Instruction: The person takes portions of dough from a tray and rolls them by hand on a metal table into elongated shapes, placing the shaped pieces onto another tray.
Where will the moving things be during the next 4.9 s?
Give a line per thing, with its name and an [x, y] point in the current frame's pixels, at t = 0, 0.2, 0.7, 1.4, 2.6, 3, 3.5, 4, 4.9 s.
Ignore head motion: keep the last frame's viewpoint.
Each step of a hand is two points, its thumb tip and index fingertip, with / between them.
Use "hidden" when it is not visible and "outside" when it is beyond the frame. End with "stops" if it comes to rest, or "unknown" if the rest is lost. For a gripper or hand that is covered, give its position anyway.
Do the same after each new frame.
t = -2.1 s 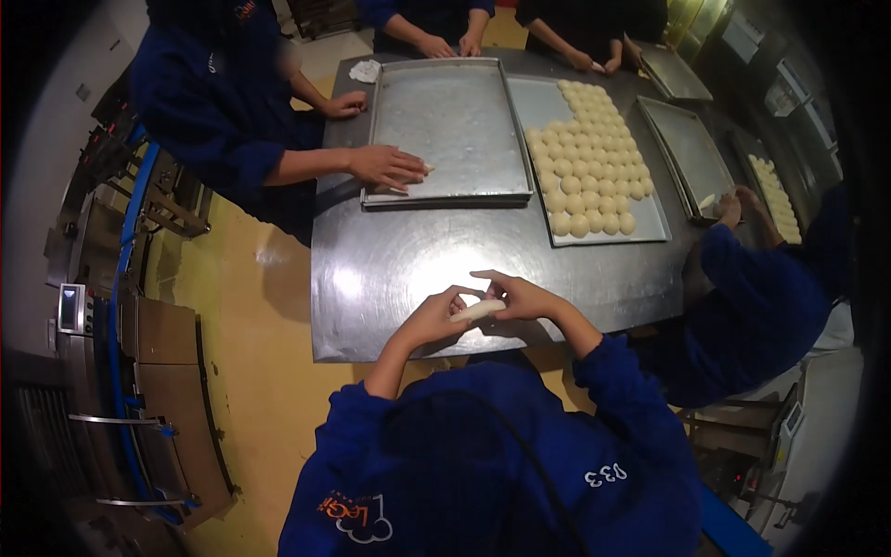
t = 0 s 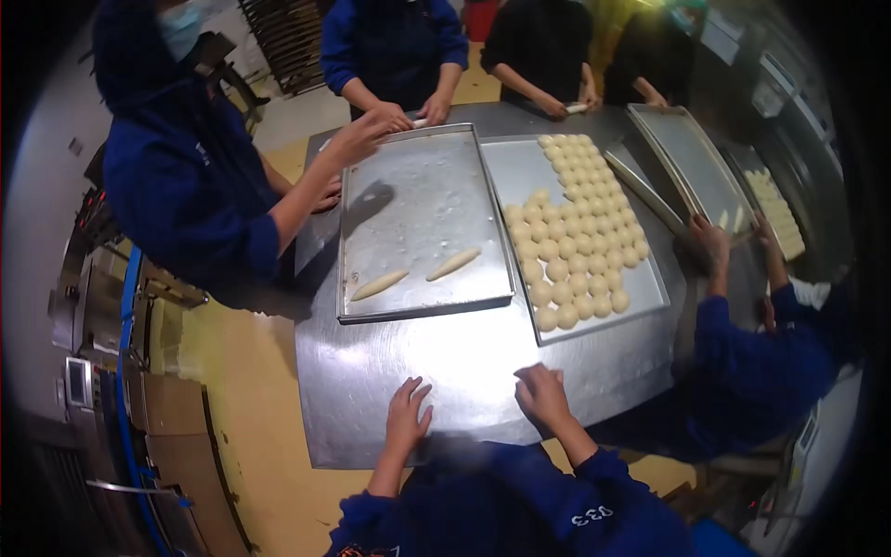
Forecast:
pale dough piece: hidden hidden hidden hidden [577, 99] [486, 378] [476, 424] [474, 376] [474, 389]
left hand: [430, 397]/[429, 378] [432, 413]/[431, 389] [426, 411]/[425, 388] [438, 394]/[423, 367] [438, 395]/[425, 371] [459, 381]/[478, 363] [462, 418]/[471, 409] [465, 383]/[459, 368] [456, 403]/[456, 380]
right hand: [525, 369]/[526, 357] [532, 399]/[531, 393] [525, 394]/[524, 389] [529, 198]/[533, 173] [569, 102]/[578, 86] [487, 401]/[491, 353] [481, 433]/[476, 403] [487, 379]/[486, 364] [509, 402]/[506, 381]

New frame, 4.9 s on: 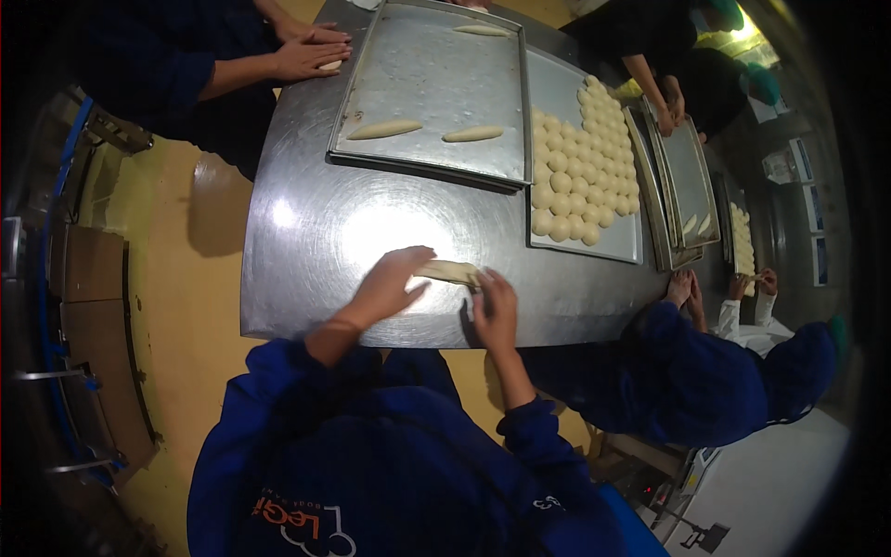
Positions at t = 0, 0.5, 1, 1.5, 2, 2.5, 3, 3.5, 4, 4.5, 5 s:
pale dough piece: [445, 272] [445, 278] [443, 281] [440, 315] [439, 274] [438, 268] [437, 293] [438, 276] [431, 307] [433, 297] [433, 275]
left hand: [424, 282]/[430, 256] [436, 311]/[446, 284] [439, 280]/[443, 248] [432, 320]/[436, 292] [413, 268]/[420, 239] [438, 271]/[441, 226] [428, 297]/[439, 253] [436, 269]/[439, 237] [426, 311]/[437, 276] [419, 304]/[429, 273] [419, 289]/[429, 256]
right hand: [476, 298]/[480, 273] [473, 302]/[471, 279] [446, 282]/[453, 248] [444, 324]/[443, 278] [465, 290]/[467, 259] [455, 266]/[474, 218] [444, 304]/[449, 256] [450, 272]/[455, 237] [440, 315]/[437, 274] [445, 312]/[447, 273] [448, 287]/[446, 258]

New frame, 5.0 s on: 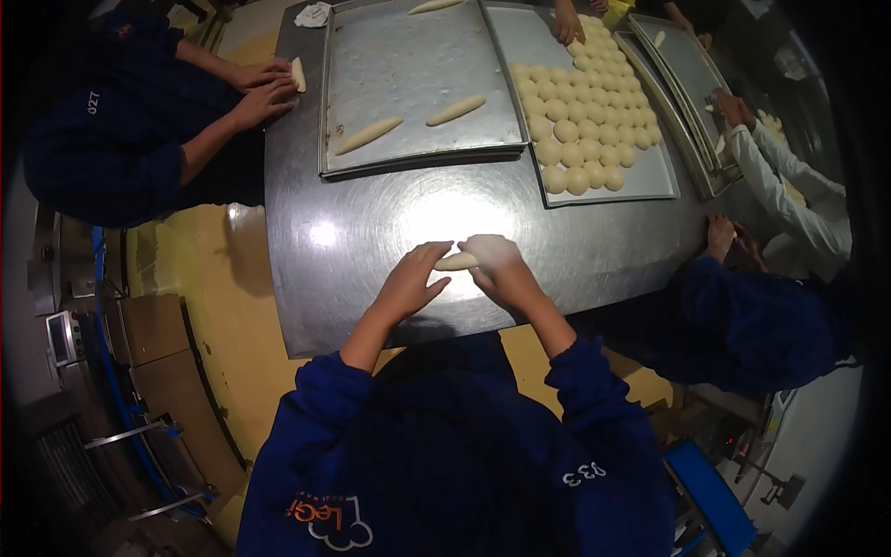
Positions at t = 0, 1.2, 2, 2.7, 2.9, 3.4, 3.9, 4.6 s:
left hand: [447, 277]/[449, 243] [431, 276]/[428, 264] [407, 408]/[410, 384] unknown
right hand: [476, 268]/[466, 240] [498, 259]/[491, 239] [518, 264]/[519, 237] [519, 263]/[520, 238] [519, 263]/[520, 237] [520, 262]/[520, 237] [521, 262]/[520, 237] [485, 267]/[459, 229]

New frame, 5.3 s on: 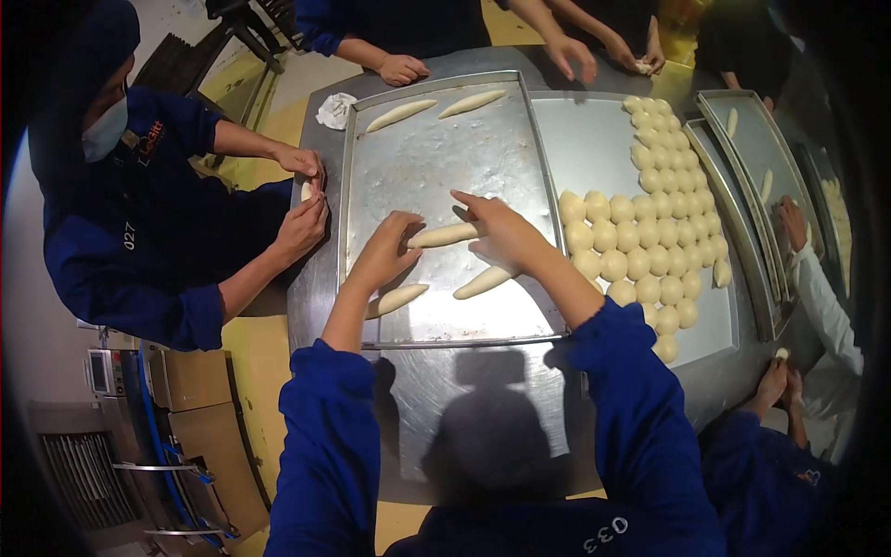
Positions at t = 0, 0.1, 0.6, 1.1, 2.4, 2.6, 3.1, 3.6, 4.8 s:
pale dough piece: hidden hidden hidden hidden [645, 143] [662, 142] [720, 243] [471, 481] [483, 418]
left hand: [419, 247]/[420, 223] [413, 246]/[413, 225] [388, 259]/[390, 244] [404, 441]/[397, 416] [399, 454]/[400, 434] [400, 451]/[399, 430] [405, 448]/[403, 426] [452, 485]/[471, 451] [448, 436]/[460, 422]
right hand: [475, 236]/[458, 193] [483, 235]/[467, 197] [497, 233]/[494, 231] [535, 446]/[533, 437] [649, 155]/[652, 152] [651, 151]/[653, 149] [712, 268]/[722, 227] [464, 512]/[475, 463] [518, 430]/[506, 417]

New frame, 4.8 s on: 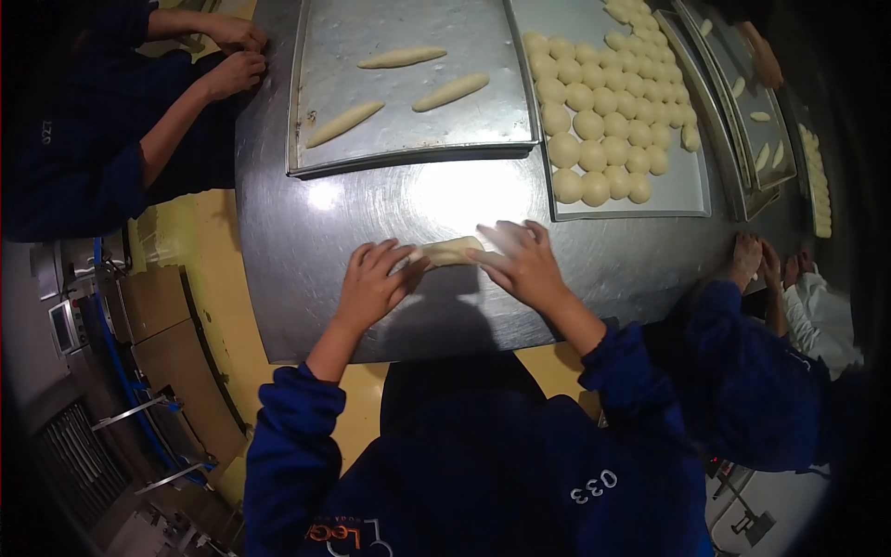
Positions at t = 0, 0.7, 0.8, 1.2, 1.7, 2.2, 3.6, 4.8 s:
pale dough piece: [448, 252] [448, 255] [448, 256] [448, 260] [460, 319] [449, 264] [448, 282] [457, 293]
left hand: [410, 279]/[423, 260] [443, 304]/[450, 276] [443, 308]/[450, 279] [435, 250]/[434, 219] [449, 328]/[451, 300] [427, 267]/[422, 237] [421, 256]/[400, 213] [431, 294]/[427, 261]
right hand: [487, 268]/[474, 250] [479, 291]/[462, 273] [482, 293]/[464, 275] [454, 247]/[450, 202] [465, 327]/[444, 282] [469, 263]/[458, 221] [464, 259]/[456, 203] [479, 289]/[473, 243]

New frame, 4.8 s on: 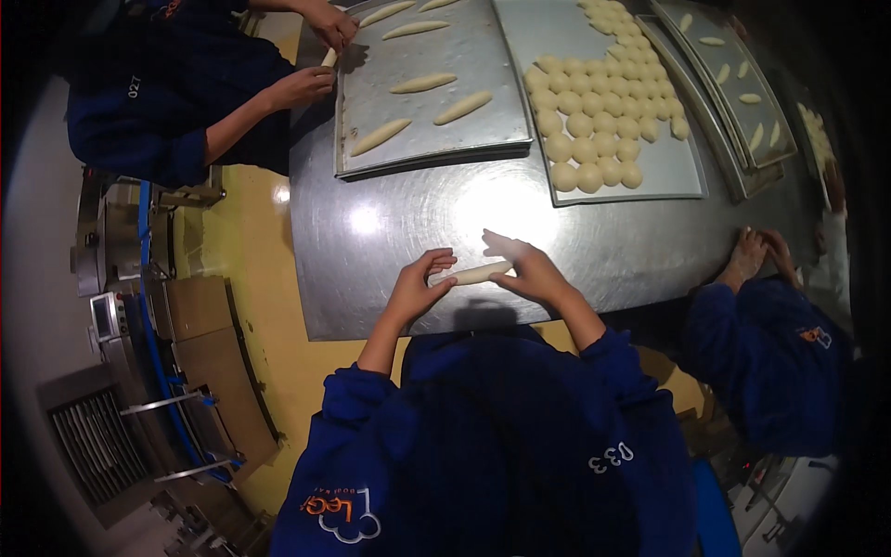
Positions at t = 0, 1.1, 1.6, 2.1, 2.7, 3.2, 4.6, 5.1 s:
left hand: [455, 280]/[451, 251] [440, 283]/[440, 261] [439, 286]/[435, 264] [439, 285]/[437, 264] [441, 284]/[441, 263] [452, 289]/[455, 265] [462, 289]/[460, 254] [449, 268]/[435, 232]
right hand: [496, 273]/[488, 232] [500, 274]/[489, 229] [508, 275]/[500, 233] [500, 276]/[503, 237] [503, 275]/[504, 241] [501, 279]/[499, 238] [479, 280]/[467, 245] [493, 262]/[491, 220]

